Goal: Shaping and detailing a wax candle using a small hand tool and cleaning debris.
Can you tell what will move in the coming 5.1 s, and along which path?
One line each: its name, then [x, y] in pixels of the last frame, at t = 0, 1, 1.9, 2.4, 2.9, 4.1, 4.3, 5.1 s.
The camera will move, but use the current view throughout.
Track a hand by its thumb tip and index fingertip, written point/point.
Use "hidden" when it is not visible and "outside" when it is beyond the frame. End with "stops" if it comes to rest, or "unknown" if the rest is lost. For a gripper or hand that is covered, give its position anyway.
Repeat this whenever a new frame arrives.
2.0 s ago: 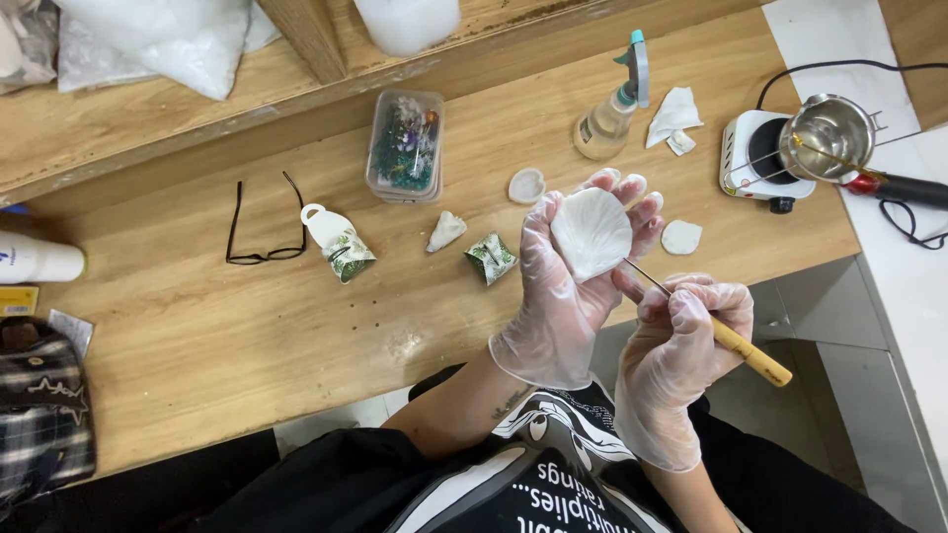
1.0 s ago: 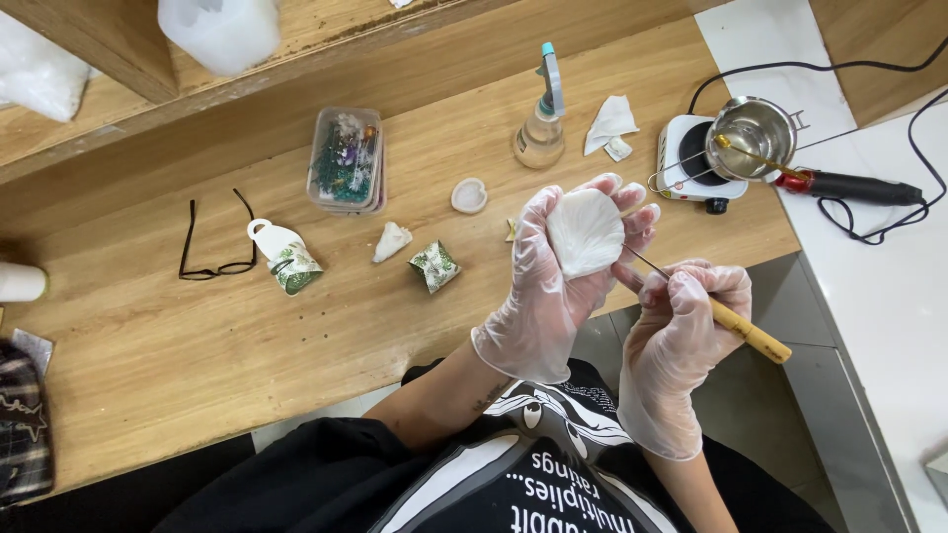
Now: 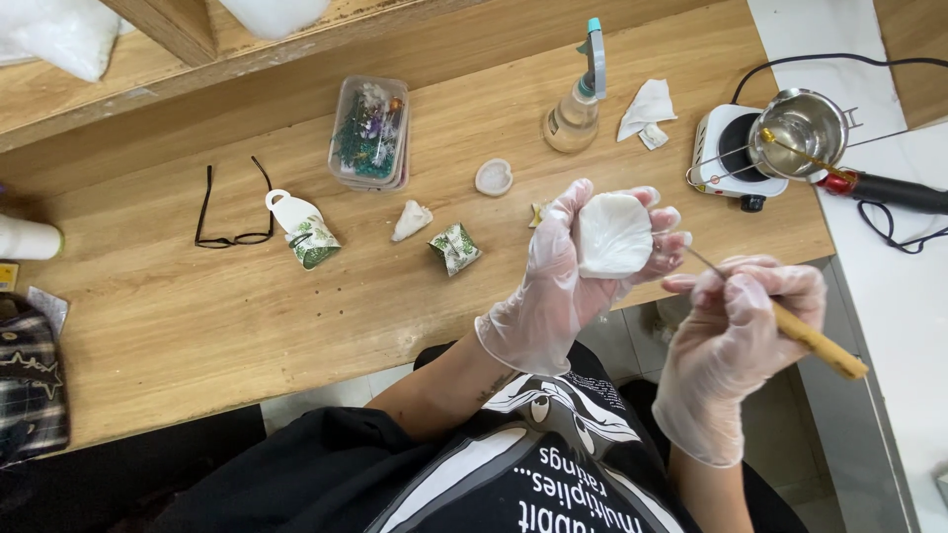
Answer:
white shell-shaped wax candle: [613, 235] [636, 275] stops
wooden-handled carving tool: [779, 315] [686, 147] [697, 143] [698, 143] [709, 143] [715, 143] stops
left hand: [577, 183]/[642, 194] [637, 209]/[695, 267] [637, 217]/[689, 262] [635, 217]/[686, 262] [634, 217]/[693, 278] stops
right hand: [741, 269]/[758, 279] [672, 164]/[653, 178] [674, 162]/[659, 183] [678, 158]/[664, 183] [693, 150]/[676, 182] [700, 148]/[681, 179] stops

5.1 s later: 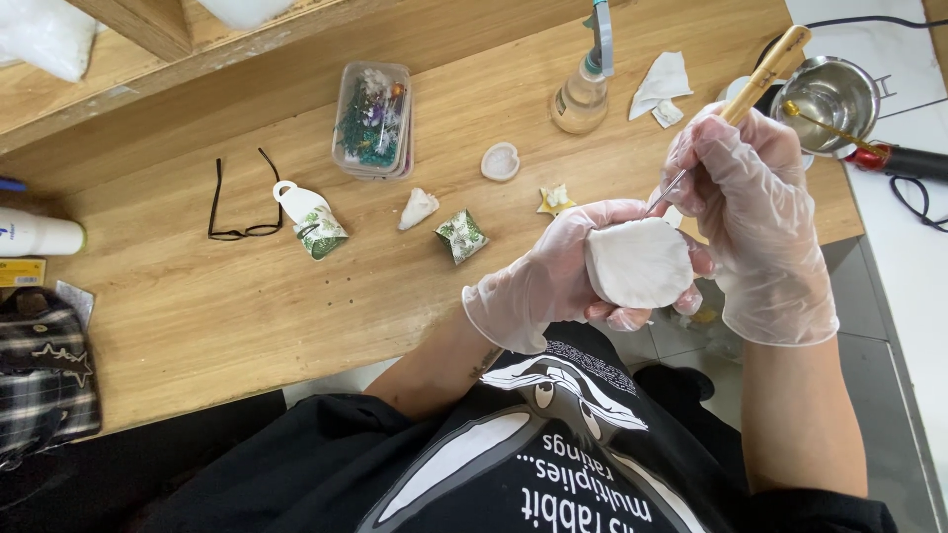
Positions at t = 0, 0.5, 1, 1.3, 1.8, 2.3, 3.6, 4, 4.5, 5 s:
white shell-shaped wax candle: [640, 264] [637, 263] [635, 261] [633, 259] [629, 256] [626, 252] [627, 252] [626, 249] stops
wooden-handled carving tool: [730, 116] [732, 112] [738, 114] [742, 115] [745, 119] [747, 122] [753, 121] stops
left hand: [649, 202]/[707, 264] [644, 204]/[706, 262] [644, 202]/[703, 261] [643, 198]/[705, 252] [634, 198]/[701, 204] [634, 194]/[695, 244] [633, 193]/[700, 253] [632, 192]/[699, 251] [630, 191]/[694, 245] [622, 184]/[690, 228]
right hand: [714, 121]/[694, 159] [712, 118]/[695, 156] [720, 117]/[706, 158] [725, 116]/[707, 161] [732, 116]/[712, 163] [733, 118]/[713, 164] [742, 115]/[721, 162] [739, 114]/[720, 160] [736, 115]/[718, 164] [740, 124]/[722, 171]

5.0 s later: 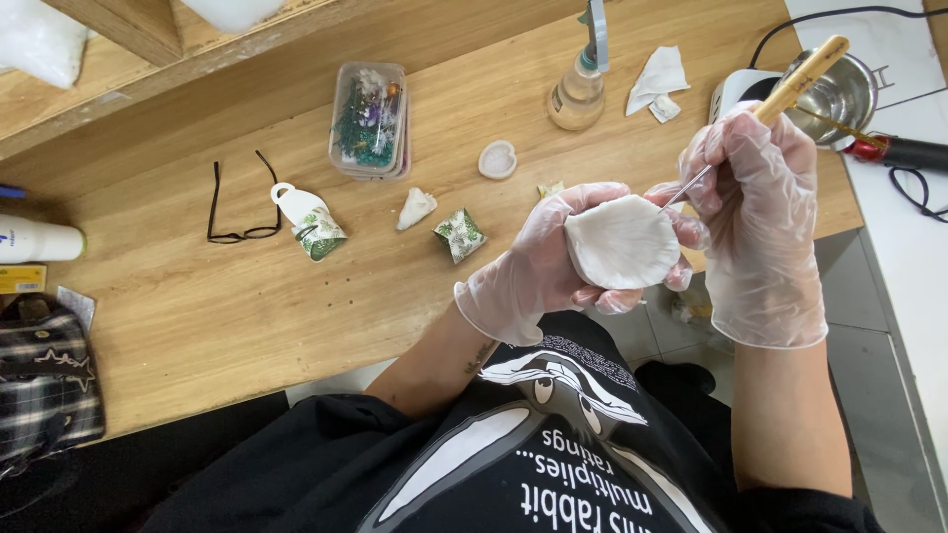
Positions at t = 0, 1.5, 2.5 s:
white shell-shaped wax candle: [622, 243] [608, 189] [608, 193]
wooden-handled carving tool: [757, 120] [707, 298] [721, 302]
left hand: [622, 182]/[690, 225] [572, 153]/[603, 140] [565, 158]/[599, 149]
right hand: [739, 121]/[721, 167] [656, 258]/[672, 266] [675, 258]/[688, 271]

